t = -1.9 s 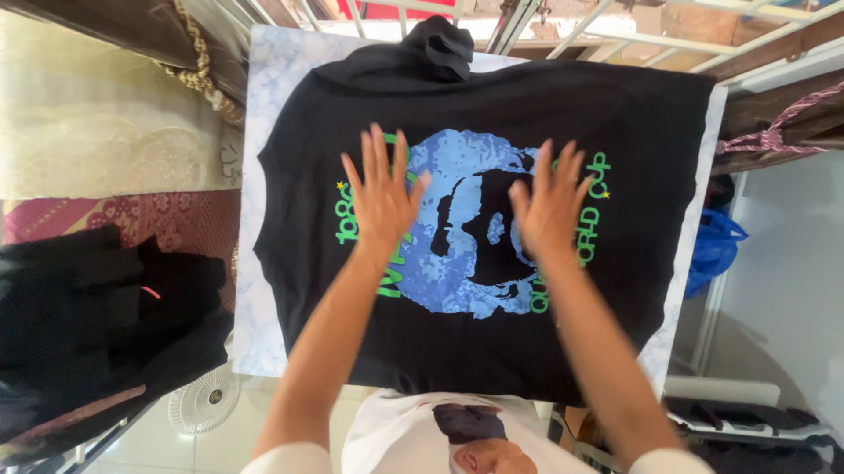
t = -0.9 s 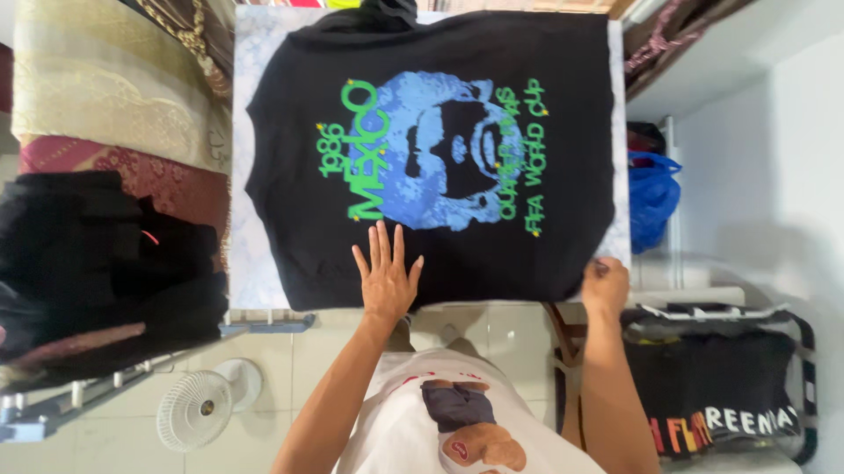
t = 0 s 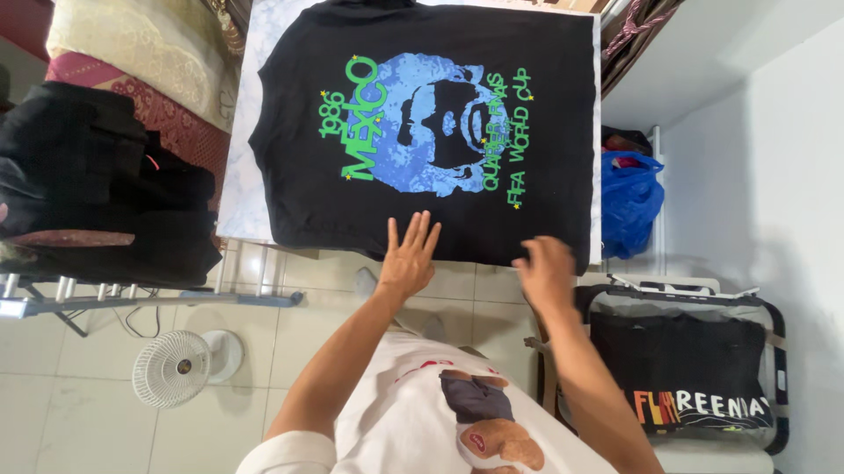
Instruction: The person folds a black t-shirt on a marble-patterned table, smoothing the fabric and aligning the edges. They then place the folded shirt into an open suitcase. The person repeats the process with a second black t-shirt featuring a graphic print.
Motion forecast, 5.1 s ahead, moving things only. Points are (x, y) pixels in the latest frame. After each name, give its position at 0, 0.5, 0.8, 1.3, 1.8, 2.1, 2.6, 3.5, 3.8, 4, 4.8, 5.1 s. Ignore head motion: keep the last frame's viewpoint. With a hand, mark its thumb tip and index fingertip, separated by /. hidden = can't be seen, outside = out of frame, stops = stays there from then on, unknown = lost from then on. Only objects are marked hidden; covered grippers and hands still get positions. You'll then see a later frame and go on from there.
black t-shirt with blue and green print: (425, 134) (432, 132) (439, 130) (427, 125) (432, 111) (435, 98) (430, 109) stops
left hand: (430, 261)/(434, 223) (405, 259)/(412, 234) (367, 248)/(369, 246) (319, 278)/(310, 269) (322, 120)/(299, 111) (362, 22)/(343, 5) (293, 145)/(275, 151) (311, 139)/(299, 129) (342, 93)/(326, 87) (336, 83)/(325, 81) (332, 144)/(308, 120) (413, 169)/(404, 136)
right hand: (517, 263)/(526, 245) (477, 256)/(463, 238) (533, 247)/(524, 238) (585, 250)/(580, 242) (600, 194)/(606, 205) (607, 149)/(615, 149) (586, 173)/(596, 181) (576, 159)/(577, 143) (539, 152)/(543, 145) (544, 153)/(548, 151) (589, 164)/(598, 151) (455, 165)/(458, 141)

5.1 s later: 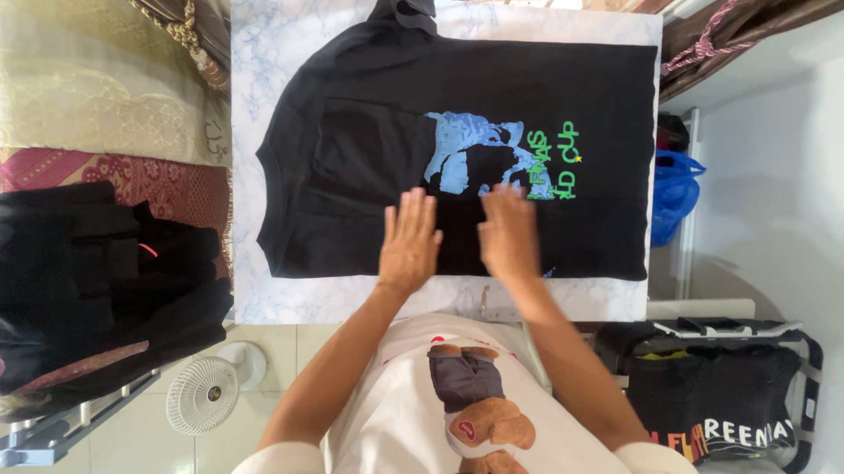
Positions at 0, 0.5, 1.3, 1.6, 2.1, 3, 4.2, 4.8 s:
black t-shirt with blue and green print: (459, 161) (457, 158) (455, 168) (458, 166) (451, 167) (431, 169) (460, 164) (447, 175)
left hand: (438, 235)/(427, 197) (400, 229)/(376, 196) (330, 242)/(292, 217) (322, 237)/(276, 224) (350, 204)/(347, 195) (307, 158)/(345, 177) (323, 165)/(319, 177) (329, 190)/(309, 171)
right hand: (487, 227)/(491, 200) (568, 219)/(596, 196) (600, 235)/(634, 214) (590, 234)/(632, 207) (454, 163)/(462, 131) (370, 204)/(351, 192) (445, 194)/(443, 200) (423, 241)/(449, 210)

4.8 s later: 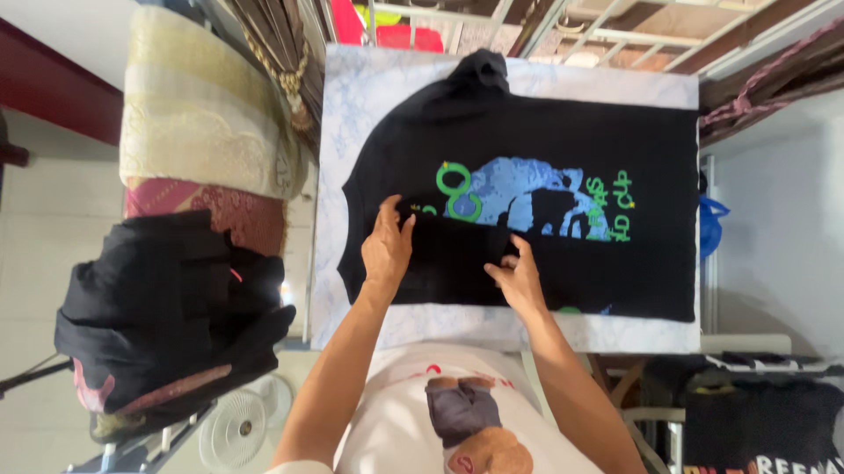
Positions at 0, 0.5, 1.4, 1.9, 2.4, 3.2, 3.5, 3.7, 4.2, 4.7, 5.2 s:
black t-shirt with blue and green print: (521, 204) (525, 181) (529, 189) (529, 194) (528, 195) (531, 193) (529, 196) (529, 194) (534, 193) (533, 201) (531, 210)
left hand: (413, 214)/(395, 195) (397, 231)/(399, 221) (429, 228)/(415, 194) (399, 200)/(394, 193) (397, 195)/(387, 197) (444, 237)/(431, 201) (431, 230)/(415, 196) (459, 241)/(442, 206) (463, 244)/(446, 211) (481, 241)/(456, 213) (452, 136)/(450, 107)
right hand: (488, 265)/(511, 236) (495, 254)/(509, 221) (474, 240)/(490, 209) (513, 218)/(516, 207) (504, 223)/(509, 220) (470, 248)/(474, 217) (472, 254)/(482, 220) (514, 255)/(533, 226) (630, 264)/(657, 243) (644, 271)/(669, 246) (628, 190)/(647, 160)

